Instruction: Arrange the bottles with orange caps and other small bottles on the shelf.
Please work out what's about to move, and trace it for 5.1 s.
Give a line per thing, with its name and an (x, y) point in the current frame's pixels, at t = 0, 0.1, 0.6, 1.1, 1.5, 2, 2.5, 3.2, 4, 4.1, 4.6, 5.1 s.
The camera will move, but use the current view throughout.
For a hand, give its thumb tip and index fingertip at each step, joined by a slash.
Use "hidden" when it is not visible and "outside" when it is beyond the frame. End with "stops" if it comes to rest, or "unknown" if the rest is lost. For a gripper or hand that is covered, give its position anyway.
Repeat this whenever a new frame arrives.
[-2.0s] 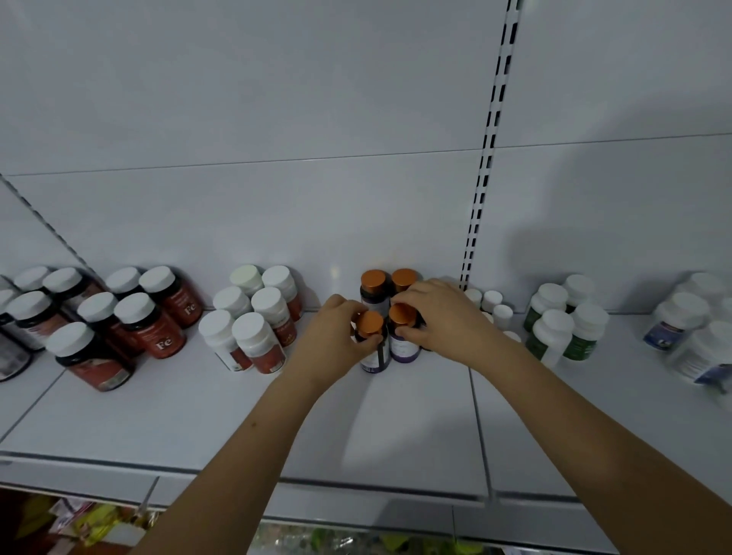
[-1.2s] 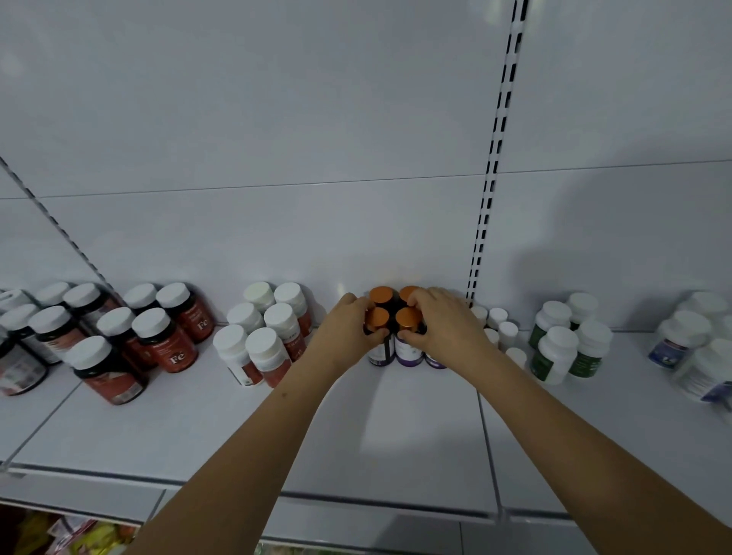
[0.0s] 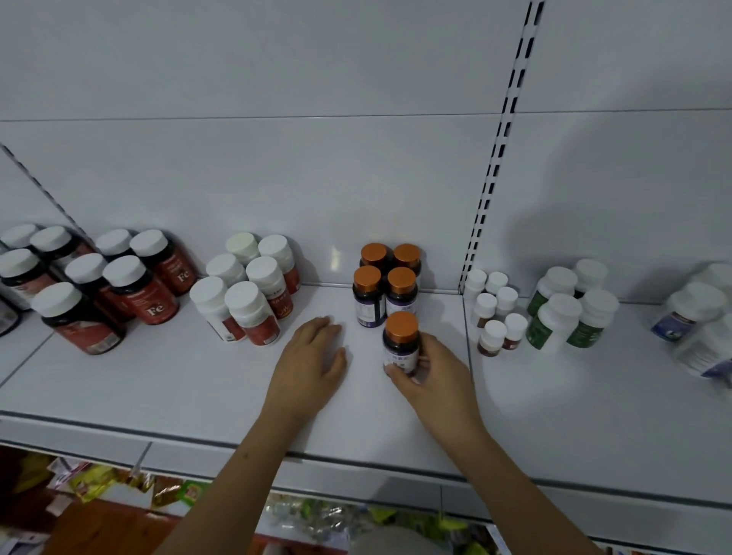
dark bottle with orange cap: (401, 343) (383, 335) (363, 321) stops
tiny white bottle with red label: (485, 308) (485, 308) (485, 308) (485, 308) (485, 308) (485, 308) (485, 308) (485, 308) (479, 297) stops
tiny white bottle with red label: (491, 338) (491, 338) (491, 338) (491, 338) (491, 338) (491, 338) (491, 338) (491, 338) (491, 338) (491, 338) (494, 337) (483, 311)
tiny white bottle with red label: (514, 331) (514, 331) (514, 331) (514, 331) (514, 331) (514, 331) (514, 331) (514, 331) (514, 331) (514, 331) (512, 329) (502, 315)
left hand: (343, 348)/(338, 322) (343, 348)/(339, 322) (342, 349)/(337, 324) (342, 373)/(357, 370) (451, 359)/(470, 346) (521, 312)/(503, 271) (484, 277)/(472, 268) (482, 274)/(467, 284) (483, 290)/(472, 278) (485, 287)/(473, 269) (501, 344)/(501, 328) (487, 317)/(481, 306)
right hand: (388, 367)/(399, 336) (371, 358)/(383, 326) (354, 344)/(374, 314) (446, 381)/(456, 360) (560, 351)/(578, 328) (540, 300)/(556, 271) (520, 268)/(522, 265) (500, 283)/(519, 281) (497, 290)/(514, 289) (503, 281)/(514, 274) (507, 334)/(503, 320) (495, 321)/(503, 314)

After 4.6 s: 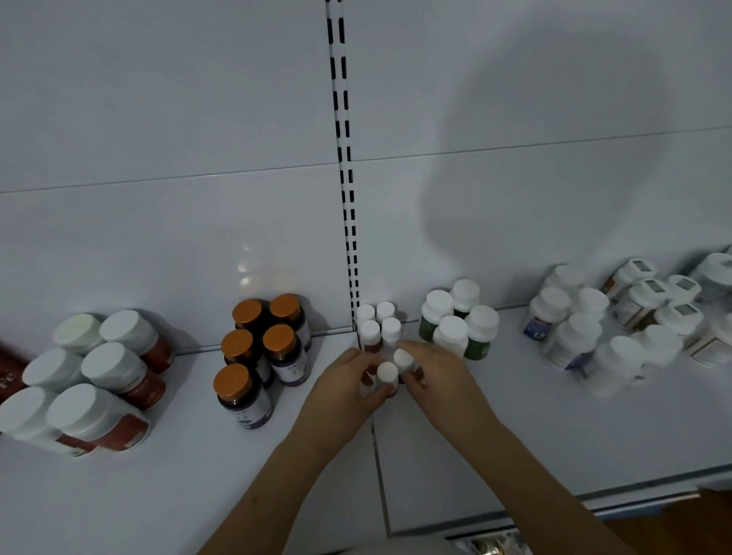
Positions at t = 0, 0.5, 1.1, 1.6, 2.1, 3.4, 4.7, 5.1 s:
tiny white bottle with red label: (387, 378) (373, 352) stops
tiny white bottle with red label: (404, 364) (394, 349) stops
white bottle with green label: (436, 312) (436, 312) (436, 312) (437, 308) (444, 300) stops
white bottle with green label: (451, 336) (451, 336) (451, 336) (451, 336) (451, 336) (459, 331) hidden (478, 336)
white bottle with blue label: (546, 312) (546, 312) (546, 312) (546, 312) (546, 312) (546, 312) (554, 288) (558, 289)
left hand: (393, 386)/(392, 368) (378, 356)/(372, 345) (397, 319)/(396, 305) (448, 309)/(437, 296) (446, 299)/(440, 288) (474, 313)/(452, 294) (557, 295)/(543, 272) (542, 294)/(529, 270)
right hand: (400, 370)/(395, 355) (389, 356)/(396, 347) (478, 352)/(476, 344) (460, 299)/(462, 279) (469, 289)/(482, 289) (502, 341)/(518, 319) (595, 304)/(598, 294) (602, 299)/(598, 277)

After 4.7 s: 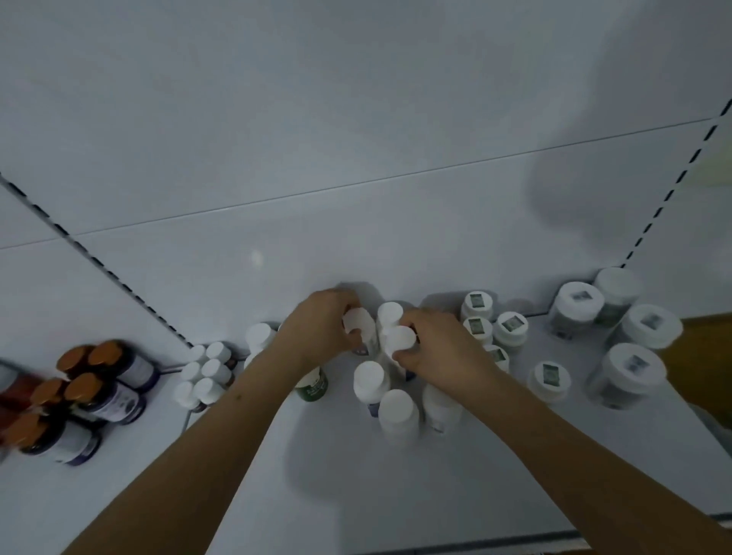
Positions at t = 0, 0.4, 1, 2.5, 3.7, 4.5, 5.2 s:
white bottle with green label: (311, 383) (311, 383) (307, 373) (301, 370) stops
plain white bottle: (399, 417) (399, 417) (399, 417) (390, 411) (360, 392) stops
white bottle with sticker on cap: (477, 331) (477, 331) (477, 331) (477, 331) (477, 331) (476, 328) (458, 317)
white bottle with sticker on cap: (510, 331) (510, 331) (510, 331) (510, 331) (510, 331) (514, 328) (525, 319)
left hand: (363, 337)/(360, 311) (336, 339)/(334, 312) (313, 374)/(319, 337) (330, 480)/(341, 444) (328, 483)/(337, 444) (493, 332)/(458, 308) (463, 313)/(456, 303)
right hand: (399, 349)/(404, 337) (391, 346)/(400, 320) (400, 383)/(405, 354) (381, 424)/(375, 386) (408, 419)/(425, 386) (508, 338)/(515, 324) (516, 315)/(541, 307)

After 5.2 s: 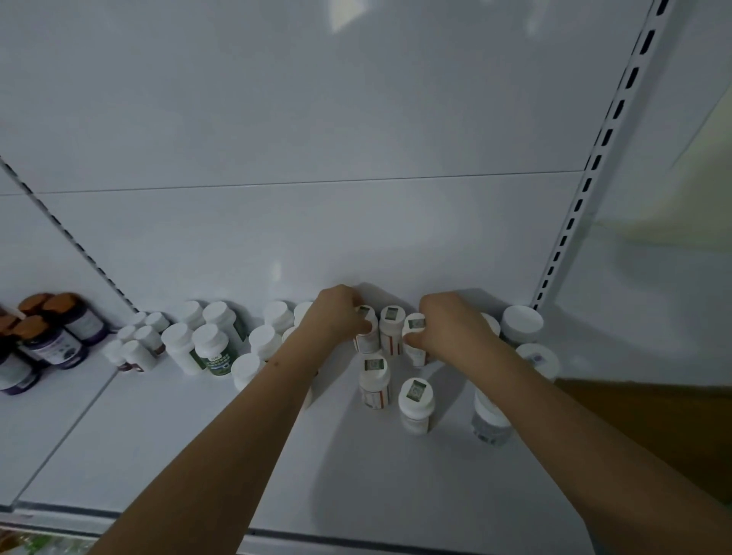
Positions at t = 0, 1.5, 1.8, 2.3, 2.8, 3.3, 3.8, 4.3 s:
white bottle with sticker on cap: (415, 338) (394, 346) stops
white bottle with sticker on cap: (375, 381) (355, 352) (356, 351) (363, 347) (367, 354) stops
white bottle with sticker on cap: (416, 405) (383, 378) (384, 377) (385, 377) (388, 383) stops
clear jar with white lid: (492, 419) (492, 419) (492, 419) (492, 419) (492, 419) (492, 419) (492, 419) (491, 402)
left hand: (365, 324)/(362, 313) (363, 352)/(354, 329) (367, 347)/(346, 321) (369, 361)/(375, 344) (386, 298)/(389, 272) (484, 346)/(486, 317) (474, 338)/(481, 312) (496, 423)/(492, 365)
right hand: (411, 334)/(429, 329) (377, 384)/(389, 354) (375, 382)/(397, 333) (367, 389)/(398, 342) (430, 410)/(433, 368) (521, 386)/(540, 347) (513, 377)/(534, 345) (508, 429)/(537, 387)

